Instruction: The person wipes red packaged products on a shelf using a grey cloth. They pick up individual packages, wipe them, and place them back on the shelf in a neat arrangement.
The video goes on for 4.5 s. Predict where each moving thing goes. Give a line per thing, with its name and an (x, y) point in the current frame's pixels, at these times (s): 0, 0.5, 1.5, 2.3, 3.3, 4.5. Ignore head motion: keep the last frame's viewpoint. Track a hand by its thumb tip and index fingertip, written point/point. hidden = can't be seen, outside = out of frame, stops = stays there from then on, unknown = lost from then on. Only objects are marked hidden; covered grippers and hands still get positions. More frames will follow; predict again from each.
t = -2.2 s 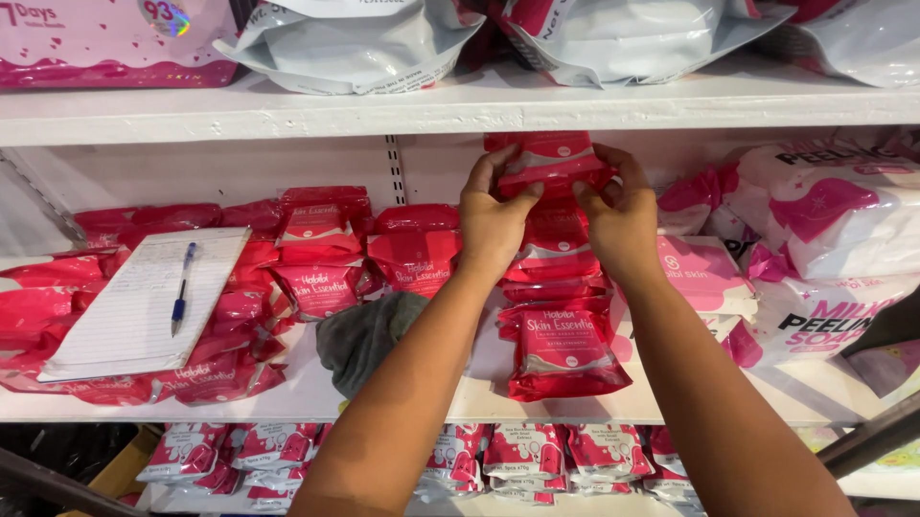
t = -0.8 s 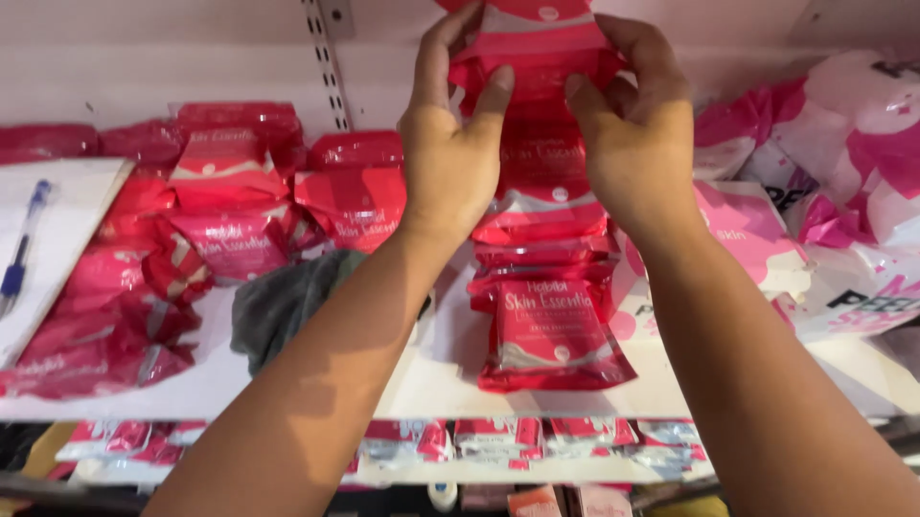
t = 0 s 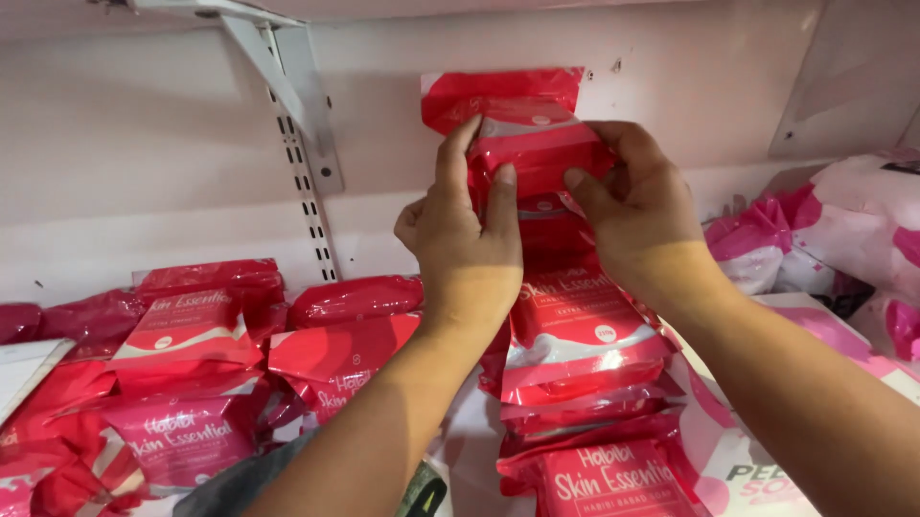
red soap packet: (520, 132) (527, 152) (526, 177) (482, 162) stops
red soap packet: (345, 368) (345, 368) (345, 368) (345, 368) (345, 368) (344, 388)
left hand: (512, 173)/(477, 119) (508, 186)/(476, 135) (527, 231)/(452, 153) (449, 356)/(424, 258) (198, 492)/(70, 365) (308, 463)/(265, 406)
right hand: (571, 177)/(579, 135) (569, 185)/(583, 153) (575, 221)/(593, 169) (550, 381)/(594, 237) outside/(266, 344) (346, 463)/(445, 387)

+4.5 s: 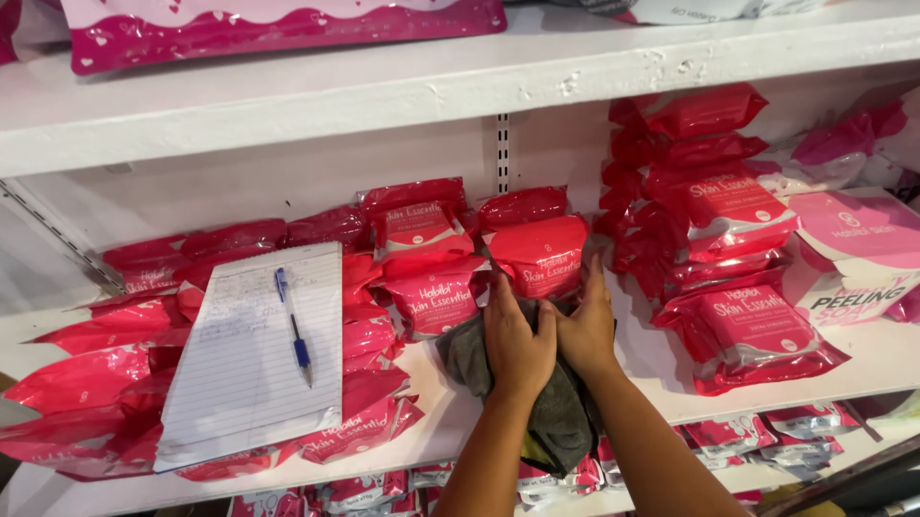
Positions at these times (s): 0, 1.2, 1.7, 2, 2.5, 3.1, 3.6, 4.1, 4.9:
red soap packet: (540, 261) (567, 297) (569, 282) (532, 290) (465, 319) (528, 375) (554, 324) (489, 314) (477, 334)
grey cloth: (532, 395) (532, 395) (545, 382) (558, 363) (608, 304) (559, 347) (587, 425) (577, 353) (594, 348)
left hand: (548, 303)/(499, 275) (566, 327)/(549, 299) (573, 324)/(551, 300) (548, 346)/(511, 313) (464, 328)/(436, 316) (538, 385)/(519, 344) (535, 333)/(518, 313) (488, 330)/(520, 314) (500, 335)/(520, 321)
right hand: (545, 306)/(604, 257) (580, 325)/(601, 278) (593, 334)/(619, 296) (501, 416)/(518, 326) (611, 325)/(633, 297) (588, 314)/(584, 295) (607, 325)/(576, 314) (518, 386)/(517, 352) (564, 331)/(556, 313)

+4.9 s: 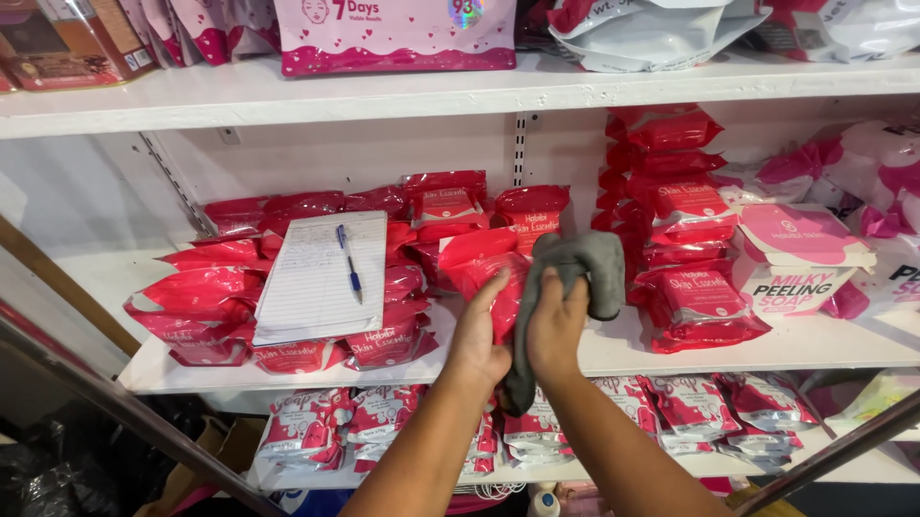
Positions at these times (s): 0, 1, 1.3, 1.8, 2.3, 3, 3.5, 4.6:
red soap packet: (486, 279) (469, 263) (476, 261) (520, 267) (521, 290) (519, 279) (519, 274) (497, 272)
grey cloth: (568, 287) (544, 296) (515, 362) (506, 359) stops
left hand: (501, 272)/(517, 268) (466, 270)/(457, 249) (442, 261)/(458, 247) (493, 259)/(500, 260) (533, 293)/(523, 276) (508, 275)/(520, 274) (499, 273)/(509, 278) (472, 277)/(486, 261)
right hand: (547, 273)/(544, 266) (534, 257)/(528, 256) (490, 328)/(491, 297) (561, 264)/(547, 264) (544, 287)/(534, 279) (542, 285)/(532, 278) (538, 280)/(535, 271) (507, 291)/(524, 272)

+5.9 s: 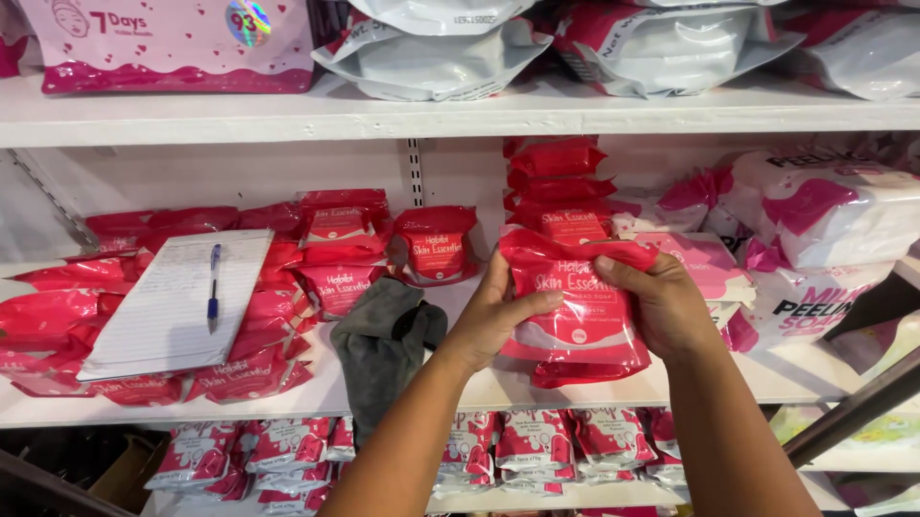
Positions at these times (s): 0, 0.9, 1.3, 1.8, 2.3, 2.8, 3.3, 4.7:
red soap packet: (575, 304) (582, 200) (576, 203) (579, 194) (583, 201) (568, 209) stops
left hand: (555, 296)/(531, 232) (569, 212)/(547, 193) (567, 218)/(557, 204) (568, 221)/(575, 179) (583, 236)/(566, 191) (584, 230)/(570, 178) (538, 251)/(527, 200) (423, 291)/(411, 262)
right hand: (607, 264)/(599, 252) (630, 199)/(622, 185) (616, 189)/(622, 177) (598, 198)/(594, 183) (596, 207)/(605, 175) (587, 245)/(601, 196) (553, 258)/(568, 204) (431, 293)/(430, 255)

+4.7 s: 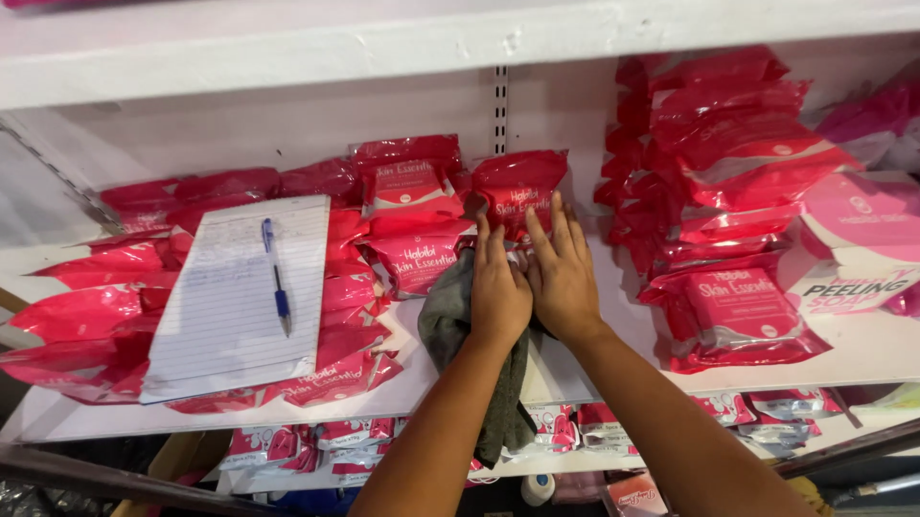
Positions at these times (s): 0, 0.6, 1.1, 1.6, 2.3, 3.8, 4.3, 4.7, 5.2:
red soap packet: (519, 192) (526, 196) (540, 213) (563, 224) (452, 254) (554, 259) (536, 286) (519, 311) (486, 300)
grey cloth: (467, 337) (467, 337) (467, 337) (467, 337) (536, 363) (603, 368) (536, 349) (615, 337) (592, 322)
left hand: (517, 259)/(498, 221) (541, 257)/(492, 215) (546, 258)/(508, 225) (555, 246)/(526, 214) (455, 274)/(431, 255) (526, 279)/(500, 274) (485, 291)/(523, 275) (464, 297)/(534, 285) (467, 300)/(487, 275)
right hand: (528, 260)/(529, 212) (542, 256)/(575, 194) (550, 254)/(584, 201) (577, 256)/(591, 223) (515, 325)/(510, 295) (636, 287)/(590, 269) (519, 359)/(521, 290) (619, 257)/(618, 244) (582, 280)/(610, 241)

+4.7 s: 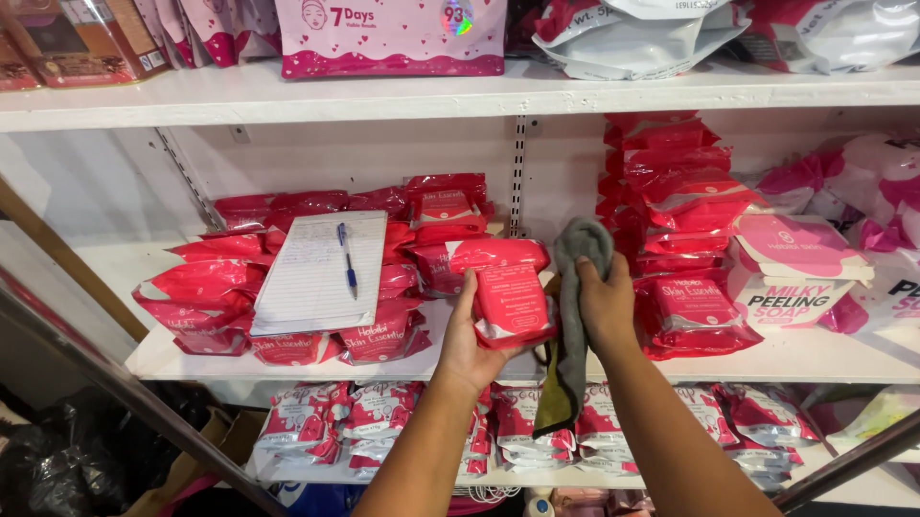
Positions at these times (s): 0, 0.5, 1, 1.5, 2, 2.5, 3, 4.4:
red soap packet: (503, 292) (481, 284) (474, 276) (474, 276) (500, 285) (667, 263) (727, 269) (719, 265)
grey cloth: (572, 316) (556, 305) (558, 323) stops
left hand: (464, 273)/(514, 274) (466, 277)/(482, 268) (465, 275)/(481, 268) (452, 276)/(465, 268) (475, 288)/(493, 282) (658, 335)/(632, 274) (733, 326)/(698, 266) (707, 340)/(714, 288)
right hand: (577, 261)/(580, 255) (551, 278)/(573, 252) (501, 284)/(515, 252) (471, 290)/(513, 250) (555, 281)/(524, 273) (698, 296)/(718, 252) (768, 278)/(766, 263) (720, 338)/(739, 288)

